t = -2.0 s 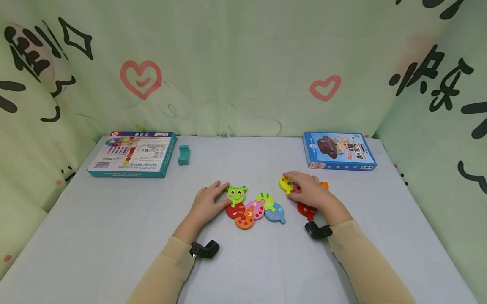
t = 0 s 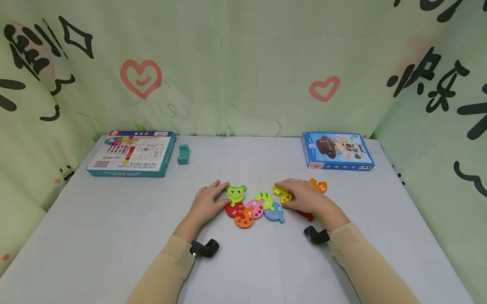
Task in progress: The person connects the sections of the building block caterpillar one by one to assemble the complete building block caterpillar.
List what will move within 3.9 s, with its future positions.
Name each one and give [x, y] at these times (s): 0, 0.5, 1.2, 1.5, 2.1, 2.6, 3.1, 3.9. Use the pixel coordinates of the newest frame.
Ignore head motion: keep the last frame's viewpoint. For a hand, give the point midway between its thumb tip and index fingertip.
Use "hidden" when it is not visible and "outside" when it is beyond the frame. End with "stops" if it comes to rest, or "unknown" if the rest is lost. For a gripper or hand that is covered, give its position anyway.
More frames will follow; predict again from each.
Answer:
yellow caterpillar block: [283, 194] [285, 195] [289, 215] [286, 219] stops
right hand: [283, 193] [285, 195] [287, 213] [284, 219] [284, 221] [283, 221] [284, 221] [310, 200]

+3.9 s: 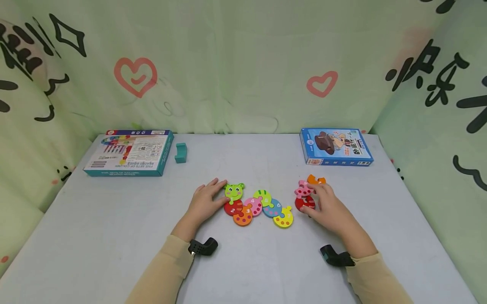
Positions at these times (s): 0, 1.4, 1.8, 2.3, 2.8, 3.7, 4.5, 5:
red caterpillar block: [304, 203] [303, 201] [293, 206] stops
right hand: [308, 197] [305, 201] [296, 205] [295, 207] [294, 208] [305, 186] [305, 186] [305, 190]

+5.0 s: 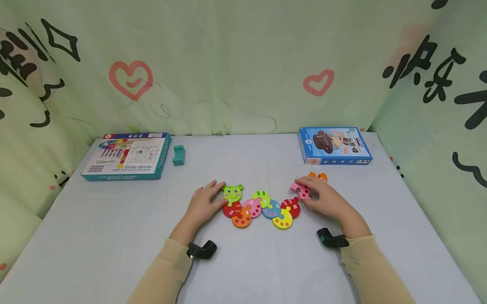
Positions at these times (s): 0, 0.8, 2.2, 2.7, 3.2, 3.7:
orange caterpillar tail block: [319, 177] [319, 177] [316, 179] [317, 186] [318, 187] [312, 207]
right hand: [304, 190] [303, 197] [316, 181] [316, 185] [318, 185] [312, 204]

